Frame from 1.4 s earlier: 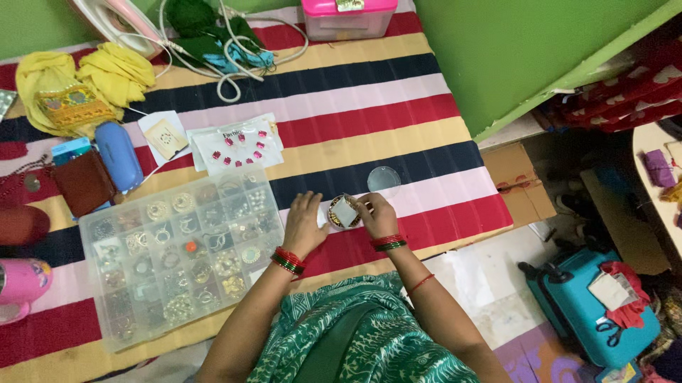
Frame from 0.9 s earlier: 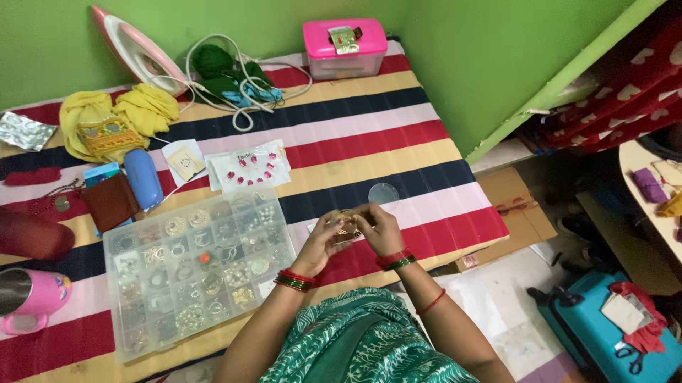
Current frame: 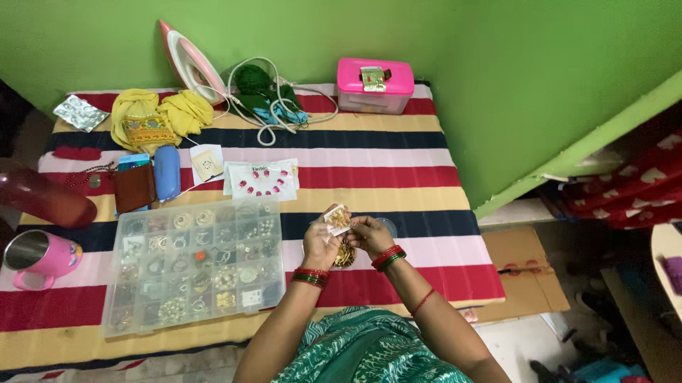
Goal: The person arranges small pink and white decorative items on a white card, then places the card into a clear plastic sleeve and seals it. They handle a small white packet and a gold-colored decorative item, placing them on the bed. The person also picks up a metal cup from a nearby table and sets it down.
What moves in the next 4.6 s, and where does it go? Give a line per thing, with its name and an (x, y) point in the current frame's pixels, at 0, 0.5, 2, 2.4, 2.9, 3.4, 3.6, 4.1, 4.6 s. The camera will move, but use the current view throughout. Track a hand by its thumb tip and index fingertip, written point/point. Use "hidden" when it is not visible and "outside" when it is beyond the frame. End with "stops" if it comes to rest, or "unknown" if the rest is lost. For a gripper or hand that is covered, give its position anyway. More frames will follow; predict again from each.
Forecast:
small white paper card: (337, 219) (348, 198) (381, 183) stops
bunch of small gold jewelry: (339, 218) (349, 196) (350, 201) (364, 203) stops
gold ring: hidden hidden hidden hidden (349, 198) (363, 193) (381, 179) stops
left hand: (325, 222)/(336, 204) (331, 198)/(345, 193) (342, 199)/(345, 192) (327, 206)/(328, 206) (340, 199)/(349, 203) (352, 192)/(363, 197) (363, 202)/(364, 195) (372, 223)/(381, 209) (377, 216)/(388, 200)
right hand: (354, 223)/(352, 224) (367, 192)/(365, 188) (354, 201)/(353, 194) (367, 204)/(367, 199) (359, 208)/(356, 187) (366, 198)/(364, 188) (381, 185)/(380, 172) stops

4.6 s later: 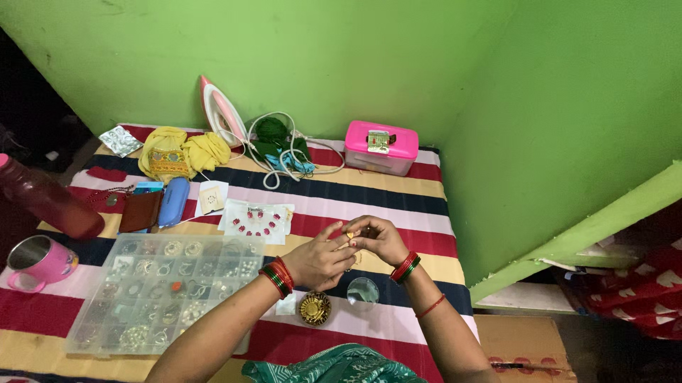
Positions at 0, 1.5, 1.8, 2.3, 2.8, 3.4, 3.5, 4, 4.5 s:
gold ring: (350, 235) (342, 242) (341, 244) (337, 247) (306, 235) (307, 239) (310, 239) (324, 241) (310, 277)
left hand: (340, 273)/(352, 258) (339, 271)/(344, 259) (339, 272)/(343, 260) (334, 277)/(333, 266) (318, 253)/(324, 236) (318, 257)/(325, 239) (321, 259)/(328, 240) (333, 265)/(334, 253) (321, 308)/(327, 293)
right hand: (353, 242)/(350, 230) (347, 247)/(350, 228) (346, 249)/(349, 229) (340, 255)/(339, 243) (351, 245)/(351, 240) (334, 256)/(336, 254) (337, 252)/(339, 248) (357, 232)/(359, 232) (353, 254)/(351, 243)

